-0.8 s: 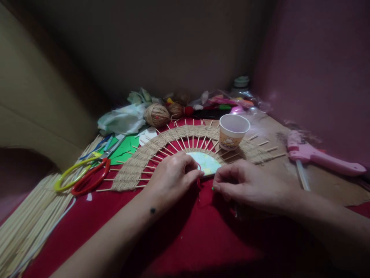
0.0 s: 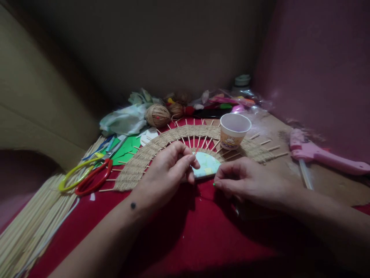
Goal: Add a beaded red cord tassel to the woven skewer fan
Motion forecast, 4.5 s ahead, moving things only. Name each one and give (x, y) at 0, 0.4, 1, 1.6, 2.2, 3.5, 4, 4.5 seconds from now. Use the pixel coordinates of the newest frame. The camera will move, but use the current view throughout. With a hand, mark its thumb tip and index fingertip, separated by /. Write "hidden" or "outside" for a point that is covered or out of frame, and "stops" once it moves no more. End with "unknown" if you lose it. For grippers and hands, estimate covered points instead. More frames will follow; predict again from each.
beaded red cord tassel: (213, 185) (213, 184) (211, 180) (223, 177) hidden hidden hidden hidden
left hand: (197, 155)/(196, 162) (198, 154)/(192, 159) (197, 158)/(201, 154) unknown
right hand: (215, 186)/(220, 194) (215, 188)/(221, 195) (213, 182)/(221, 190) (213, 178)/(209, 175) (263, 174)/(247, 181) unknown

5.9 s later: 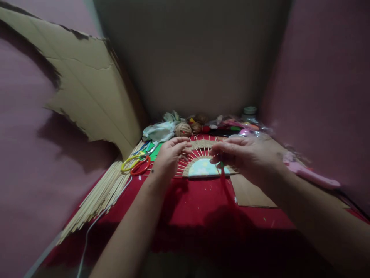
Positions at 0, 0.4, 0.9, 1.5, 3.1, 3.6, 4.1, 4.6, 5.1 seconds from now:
beaded red cord tassel: (222, 167) (219, 154) (232, 157) (241, 167) (237, 172) (240, 166) (243, 167) (247, 169) (249, 172)
scissors with red and yellow handles: (142, 159) (142, 159) (142, 159) (142, 159) (164, 193) (221, 257) (222, 258) (225, 248) (225, 242)
left hand: (189, 144)/(189, 140) (222, 159)/(228, 159) (205, 173)/(207, 178) (180, 170)/(178, 177) (188, 228)/(184, 220) outside outside outside/(240, 268) (246, 271)/(237, 262)
right hand: (217, 144)/(213, 151) (215, 132)/(213, 137) (234, 138)/(234, 139) (244, 154)/(245, 152) (239, 156)/(239, 153) (244, 151)/(244, 149) (246, 149)/(248, 149) (251, 152)/(253, 151) (255, 155)/(255, 155)

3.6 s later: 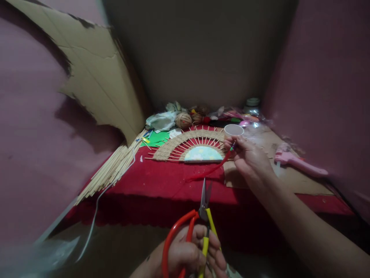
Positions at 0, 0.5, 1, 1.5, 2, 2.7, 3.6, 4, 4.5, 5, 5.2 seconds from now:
beaded red cord tassel: (230, 152) (232, 152) (235, 154) (237, 157) (247, 155) (231, 148) (219, 145) (221, 146) (223, 146) (218, 145) (216, 140)
scissors with red and yellow handles: (201, 220) (203, 222) (207, 216) (207, 211) (206, 212) (144, 147) (140, 149) stops
short red cord offcut: hidden hidden hidden hidden (198, 182) (198, 182) (197, 177) (174, 162) (159, 232) hidden hidden
left hand: (201, 267)/(215, 245) (213, 271)/(218, 246) (216, 256)/(220, 234) (223, 234)/(218, 230) (220, 228)/(221, 245) (146, 152)/(141, 156) (193, 178)/(191, 182) (175, 168)/(175, 162) (155, 235)/(155, 240) (161, 238)/(157, 249) (187, 177)/(190, 175)
right hand: (235, 138)/(235, 136) (237, 137)/(238, 136) (240, 139)/(242, 137) (244, 142)/(243, 141) (253, 139)/(252, 137) (234, 130)/(233, 128) (220, 128)/(221, 129) (221, 132)/(221, 130) (223, 133)/(222, 130) (218, 130)/(218, 130) (214, 121)/(214, 124)

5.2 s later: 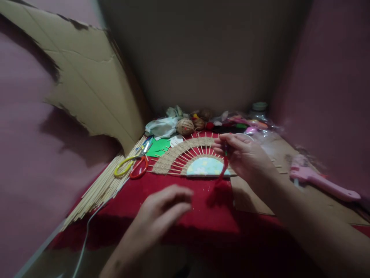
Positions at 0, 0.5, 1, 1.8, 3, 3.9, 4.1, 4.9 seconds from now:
beaded red cord tassel: (226, 157) (222, 150) (234, 147) (247, 193) (209, 164) (219, 170) (220, 173) (215, 170)
left hand: (192, 205)/(196, 200) (224, 157)/(223, 159) (200, 197)/(200, 201) (210, 166)/(212, 162) (204, 154)/(198, 161) (208, 160)/(211, 157) (208, 163)/(214, 159) (204, 159)/(206, 161)
right hand: (223, 135)/(223, 138) (226, 123)/(225, 128) (231, 119)/(232, 125) (225, 177)/(225, 186) (205, 159)/(205, 162) (208, 156)/(210, 161) (209, 159)/(209, 161) (205, 163)/(208, 169)

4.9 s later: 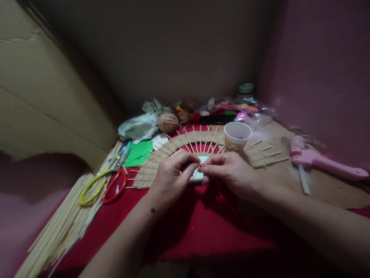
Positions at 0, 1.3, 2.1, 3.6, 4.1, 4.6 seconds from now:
beaded red cord tassel: (213, 176) (207, 185) (218, 186) (218, 182) (222, 183) (223, 179)
left hand: (197, 163)/(200, 166) (206, 174)/(201, 179) (205, 171)/(200, 176) (202, 166)/(199, 170) (201, 165)/(198, 172) (200, 170)/(205, 172)
right hand: (199, 169)/(204, 176) (203, 184)/(209, 186) (204, 179)/(204, 180) (203, 168)/(206, 176) (205, 163)/(210, 169) (205, 165)/(212, 173)

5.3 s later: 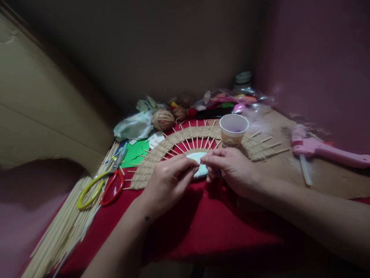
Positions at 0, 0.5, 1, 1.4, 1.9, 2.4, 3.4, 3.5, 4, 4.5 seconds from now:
beaded red cord tassel: (219, 174) (218, 188) (219, 181) (220, 179) (218, 181) (204, 168) (201, 170) (202, 170) (221, 181) (218, 179)
right hand: (201, 160)/(210, 170) (199, 172)/(207, 178) (198, 167)/(206, 176) (199, 162)/(207, 173) (198, 164)/(200, 161) (205, 167)/(203, 174) (200, 174)/(204, 180) (200, 171)/(204, 180) (203, 166)/(204, 168) (201, 170)/(201, 171)

